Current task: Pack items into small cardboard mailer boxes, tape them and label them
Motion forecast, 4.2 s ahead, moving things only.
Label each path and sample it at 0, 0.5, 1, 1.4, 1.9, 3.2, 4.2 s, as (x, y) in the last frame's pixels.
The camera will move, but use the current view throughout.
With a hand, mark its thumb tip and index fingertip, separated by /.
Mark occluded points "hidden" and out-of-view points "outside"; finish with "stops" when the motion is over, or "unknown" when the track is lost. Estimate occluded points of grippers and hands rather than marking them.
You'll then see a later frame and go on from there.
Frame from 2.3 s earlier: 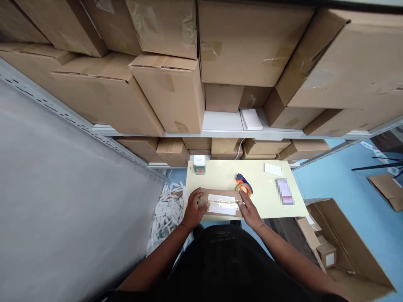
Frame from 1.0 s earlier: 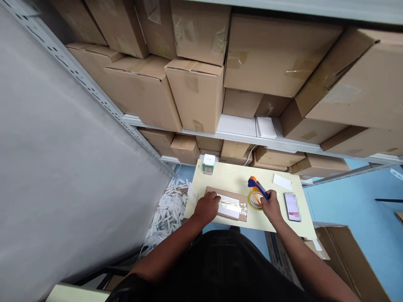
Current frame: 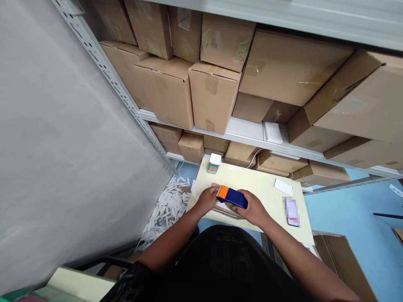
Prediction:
small cardboard mailer box: (227, 206) (227, 206) (227, 206) (227, 206) (224, 203) (237, 196) (239, 194)
blue and orange tape dispenser: (232, 198) (243, 200) (228, 196) (224, 194) (226, 194) (253, 193) (267, 204)
left hand: (219, 189)/(220, 196) (217, 185)/(217, 189) (208, 186)/(207, 193) (208, 188)/(208, 195) (210, 192)/(209, 192) (227, 206)/(224, 182) (228, 205)/(224, 181)
right hand: (236, 207)/(235, 192) (247, 209)/(246, 196) (235, 208)/(234, 191) (232, 205)/(232, 190) (233, 206)/(232, 191) (259, 202)/(247, 188) (267, 211)/(258, 199)

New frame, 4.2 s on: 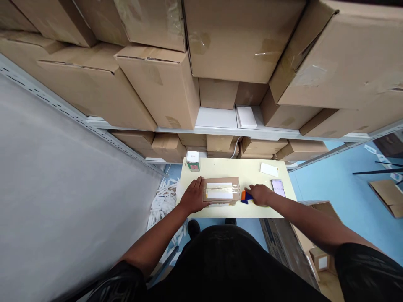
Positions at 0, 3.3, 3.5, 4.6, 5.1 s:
small cardboard mailer box: (221, 191) (231, 196) (232, 203) outside hidden
left hand: (213, 204)/(206, 180) (205, 202)/(202, 195) (205, 215)/(201, 206) unknown
right hand: (254, 200)/(245, 190) (247, 192)/(245, 192) (246, 192)/(244, 191) outside outside

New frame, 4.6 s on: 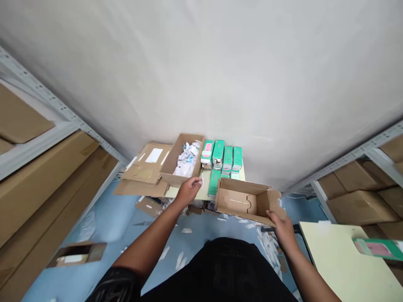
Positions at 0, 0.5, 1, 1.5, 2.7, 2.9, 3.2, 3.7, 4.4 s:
small cardboard mailer box: (246, 201) (225, 182) (219, 179) (214, 185) (275, 227) (307, 250) (356, 281) (385, 273) (388, 278)
green and white product box: (378, 248) (378, 248) (378, 248) (378, 248) (378, 248) (378, 248) (378, 248) (378, 248) (385, 239)
crumpled white packing paper: hidden hidden hidden hidden (267, 228) (296, 247) (338, 272) (370, 269) (372, 269)
left hand: (202, 182)/(203, 181) (191, 174)/(186, 166) unknown
right hand: (268, 211)/(266, 212) (243, 180)/(243, 183) (234, 177)/(235, 180) (227, 191)/(229, 196) (298, 256)/(291, 255) (332, 289)/(322, 284) outside outside outside

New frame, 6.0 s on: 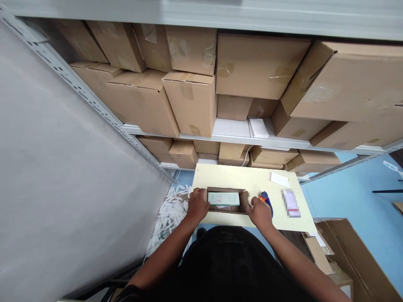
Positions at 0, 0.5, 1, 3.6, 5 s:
small cardboard mailer box: (226, 201) (225, 202) (225, 214) outside (229, 249)
green and white product box: (224, 199) (224, 200) (223, 210) outside (230, 244)
left hand: (207, 203)/(206, 191) (208, 207)/(208, 203) (211, 231)/(209, 227) unknown
right hand: (248, 206)/(251, 204) (241, 208)/(243, 208) (245, 207)/(245, 207) outside unknown

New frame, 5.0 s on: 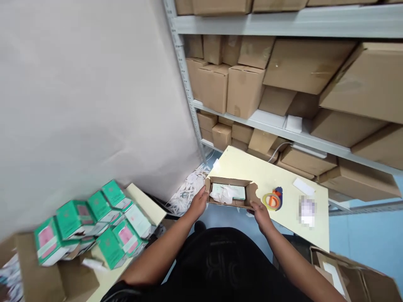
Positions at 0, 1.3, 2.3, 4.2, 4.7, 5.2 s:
small cardboard mailer box: (229, 193) (245, 168) (245, 170) (240, 168) (239, 167) (242, 164)
blue and orange tape dispenser: (273, 199) (273, 199) (271, 196) (246, 170) stops
green and white product box: (231, 192) (244, 169) hidden hidden hidden hidden
crumpled white packing paper: (222, 194) (241, 168) hidden hidden hidden hidden
left hand: (207, 191)/(208, 185) (230, 172)/(235, 163) (235, 163)/(235, 164) (224, 158)/(225, 163) (227, 165)/(228, 161) (237, 175)/(237, 161)

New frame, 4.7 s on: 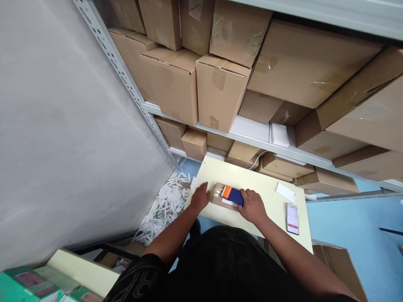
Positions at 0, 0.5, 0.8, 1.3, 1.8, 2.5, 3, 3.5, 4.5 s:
small cardboard mailer box: (227, 198) (231, 197) (235, 197) (237, 195) (237, 195) (237, 194) (235, 192) (245, 187) (250, 185)
blue and orange tape dispenser: (232, 195) (235, 194) (267, 203) (267, 206) (259, 208) (265, 218) (266, 209) (271, 209) (276, 212)
left hand: (210, 192)/(210, 184) (225, 206)/(223, 187) (225, 205)/(223, 187) (225, 205)/(223, 186) (225, 205)/(223, 186) (221, 202)/(215, 182) (219, 200)/(216, 190) (228, 190)/(226, 190) (276, 199)/(273, 204)
right hand: (240, 204)/(240, 191) (242, 203)/(241, 190) (274, 212)/(271, 199) (273, 213)/(269, 201) (261, 213)/(264, 207) (269, 220)/(269, 217) (261, 215)/(265, 206) (256, 195)/(256, 192) (277, 220)/(280, 210)

